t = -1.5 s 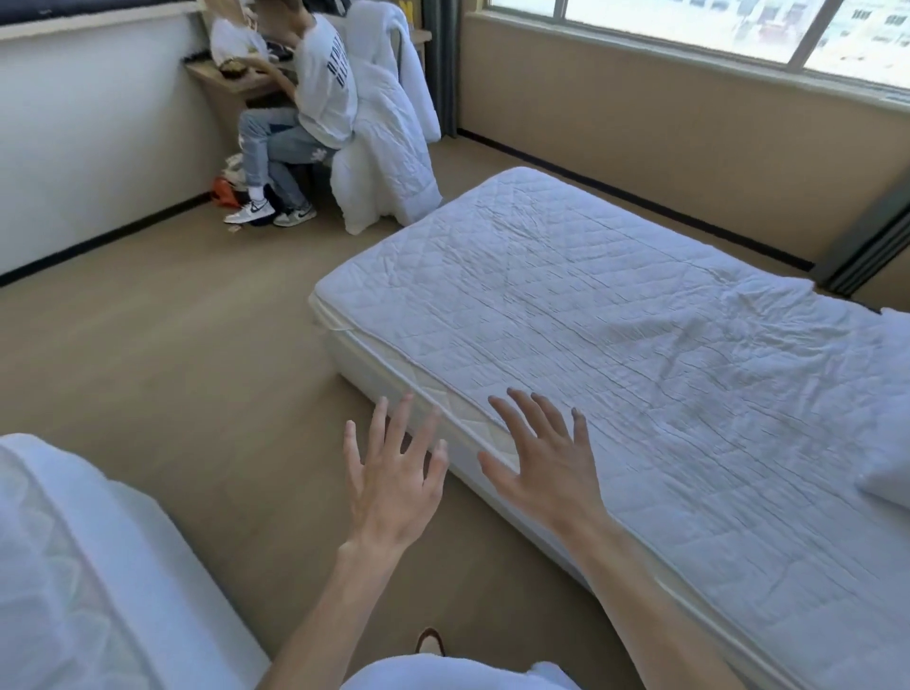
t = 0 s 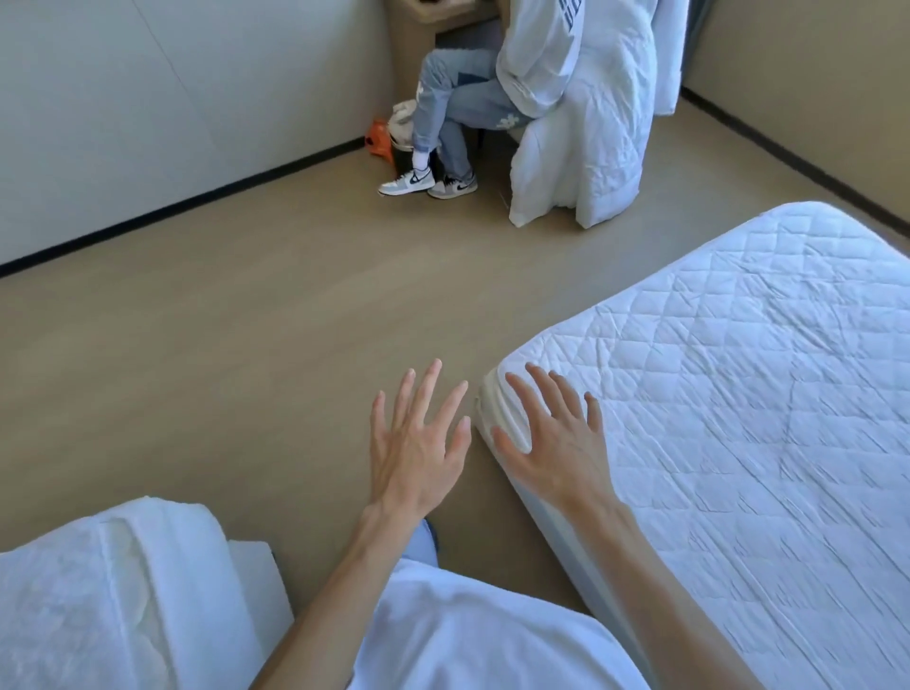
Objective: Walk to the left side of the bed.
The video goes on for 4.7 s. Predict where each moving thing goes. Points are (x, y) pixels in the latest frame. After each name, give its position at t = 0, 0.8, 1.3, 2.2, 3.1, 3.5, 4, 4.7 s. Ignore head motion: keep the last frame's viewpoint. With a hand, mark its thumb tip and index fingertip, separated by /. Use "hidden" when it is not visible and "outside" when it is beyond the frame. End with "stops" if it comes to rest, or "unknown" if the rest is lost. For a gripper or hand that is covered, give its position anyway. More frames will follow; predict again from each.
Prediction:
left hand: (463, 424)/(461, 388) (464, 210)/(478, 197) (532, 126)/(550, 119) (670, 31)/(690, 33) outside outside outside outside
right hand: (501, 431)/(514, 380) (482, 223)/(510, 200) (553, 145)/(584, 139) (674, 44)/(704, 44) (894, 2)/outside outside outside outside

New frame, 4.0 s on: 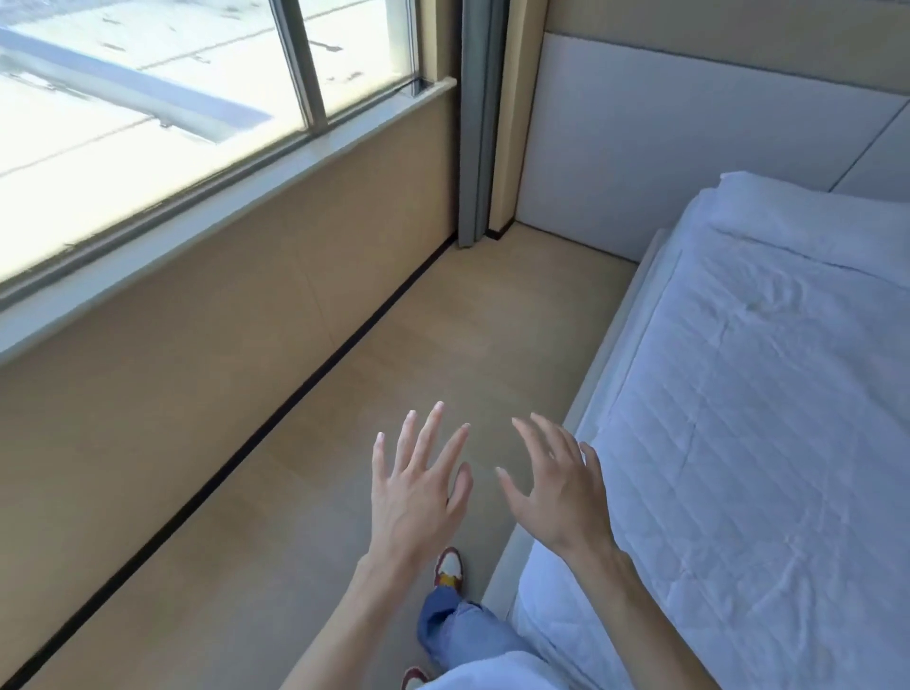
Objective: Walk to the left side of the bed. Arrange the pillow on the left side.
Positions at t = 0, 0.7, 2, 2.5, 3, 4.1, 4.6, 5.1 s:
white pillow: (813, 225) (813, 225) (813, 225) (813, 225) (813, 225) (781, 262) (774, 262) (786, 243)
left hand: (460, 469)/(462, 430) (556, 283)/(564, 267) (694, 124)/(702, 121) (757, 102)/(763, 100) (781, 115)/(782, 117) (774, 177)/(766, 184) (775, 180)/(769, 179) (786, 164)/(780, 162)
right hand: (503, 472)/(519, 425) (588, 292)/(608, 278) (715, 131)/(732, 126) (787, 112)/(804, 114) (815, 135)/(829, 135) (845, 194)/(839, 197) (837, 199)/(841, 202) (858, 195)/(866, 192)

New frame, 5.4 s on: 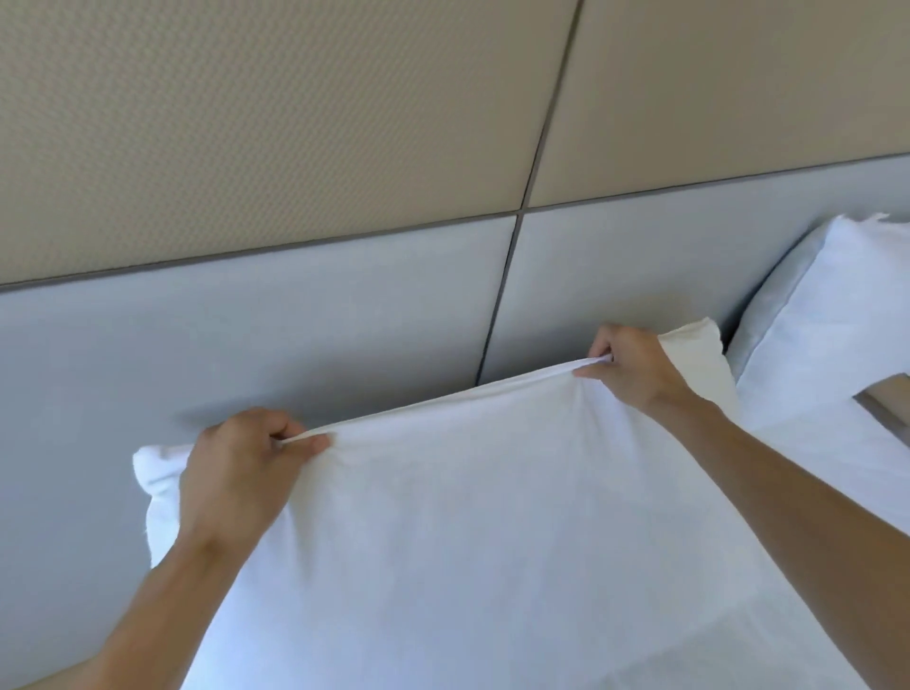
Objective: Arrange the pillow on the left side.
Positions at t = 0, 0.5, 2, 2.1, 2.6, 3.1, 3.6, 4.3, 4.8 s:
white pillow: (462, 526) (440, 426) (356, 471) (346, 471) (362, 465) (349, 465) (369, 468) (351, 454) (401, 432)
left hand: (321, 434)/(299, 463) (280, 346)/(266, 364) (45, 421)/(15, 382) (65, 472)/(35, 427) (222, 614)/(223, 600) (195, 678)/outside (200, 668)/(197, 669) (60, 372)/(43, 380) (326, 358)/(315, 291)
right hand: (579, 370)/(601, 367) (597, 298)/(626, 300) (218, 389)/(242, 359) (145, 408)/(174, 363) (19, 393)/(76, 390) (1, 382)/(91, 385) (13, 400)/(54, 384) (403, 320)/(404, 321) (493, 331)/(498, 306)

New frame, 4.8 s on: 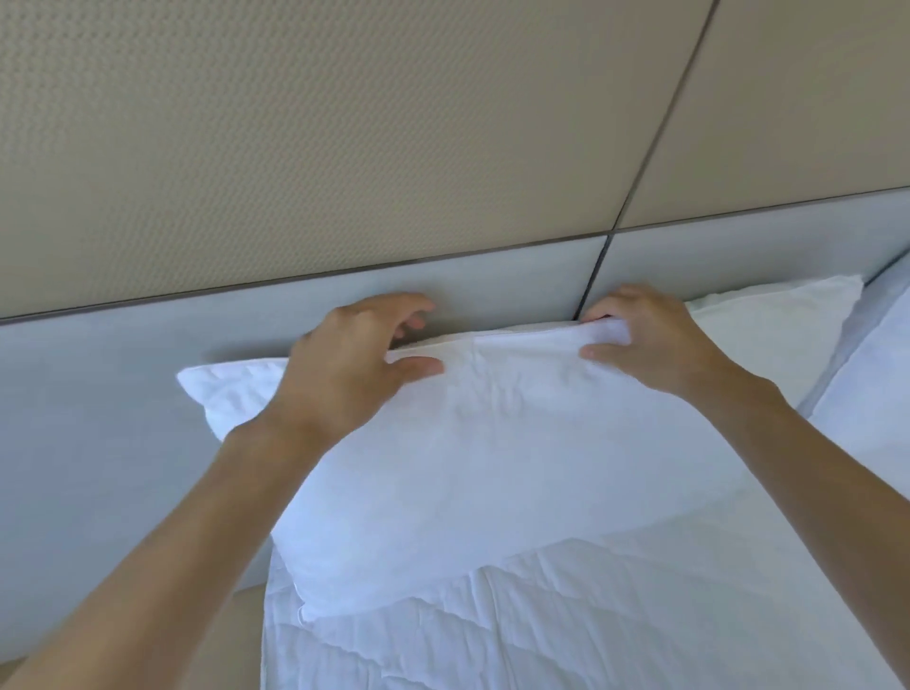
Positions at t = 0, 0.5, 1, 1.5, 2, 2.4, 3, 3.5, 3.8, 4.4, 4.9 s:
white pillow: (526, 434) (559, 442) (599, 430) (622, 418) (702, 409) (718, 417) (713, 396) (620, 398) (708, 418) (544, 425) (518, 438)
left hand: (451, 366)/(441, 309) (497, 338)/(480, 331) (583, 318)/(570, 316) (631, 307)/(616, 306) (782, 320)/(743, 299) (852, 309)/(829, 287) (858, 268)/(854, 257) (890, 246)/(877, 246) (799, 328)/(801, 345) (575, 478)/(581, 456) (540, 508)/(532, 491)
right hand: (583, 348)/(588, 325) (634, 323)/(644, 318) (748, 292)/(760, 285) (813, 263)/(813, 267) (842, 332)/(817, 331) (762, 425)/(748, 418) (734, 489)/(747, 492) (743, 479)/(749, 492) (800, 452)/(790, 476) (605, 460)/(581, 451) (625, 506)/(588, 475)

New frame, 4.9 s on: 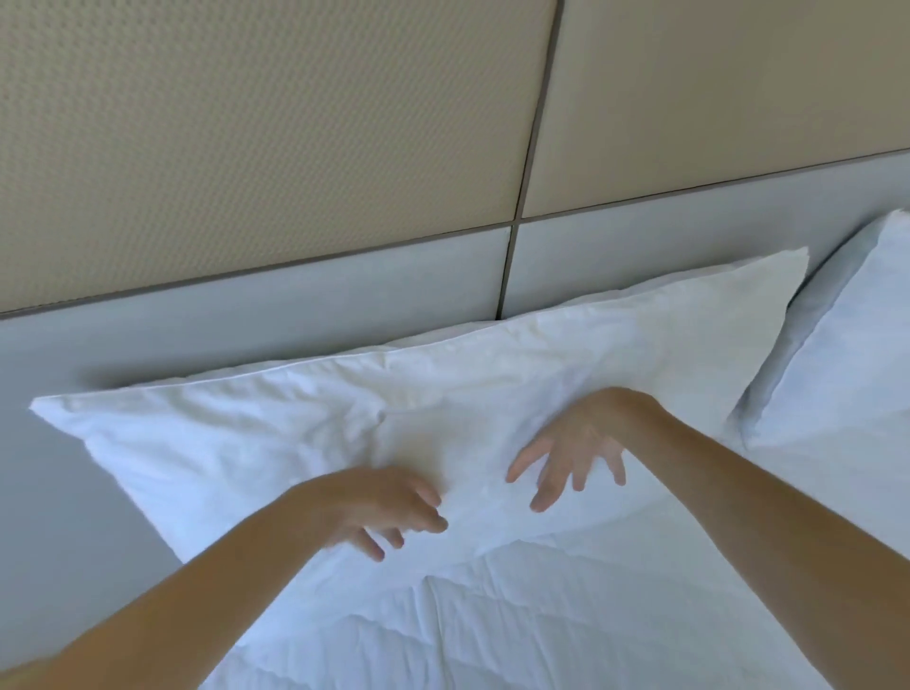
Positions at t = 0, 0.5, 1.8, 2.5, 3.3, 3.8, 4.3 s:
white pillow: (448, 441) (440, 431) (490, 345) stops
white pillow with a small tag: (850, 334) (850, 334) (850, 334) (850, 334) (884, 311) (882, 319) (839, 342)
left hand: (443, 526)/(444, 503) (338, 581)/(352, 549) (626, 361)/(621, 371) (886, 252)/(883, 254) (885, 232)/(852, 225) (891, 213)/(868, 192) (822, 234)/(787, 239)
right hand: (536, 519)/(510, 481) (524, 530)/(515, 494) (735, 414)/(727, 402) (740, 428)/(755, 445) (740, 441)/(740, 454) (718, 473)/(723, 467) (701, 480)/(691, 474)

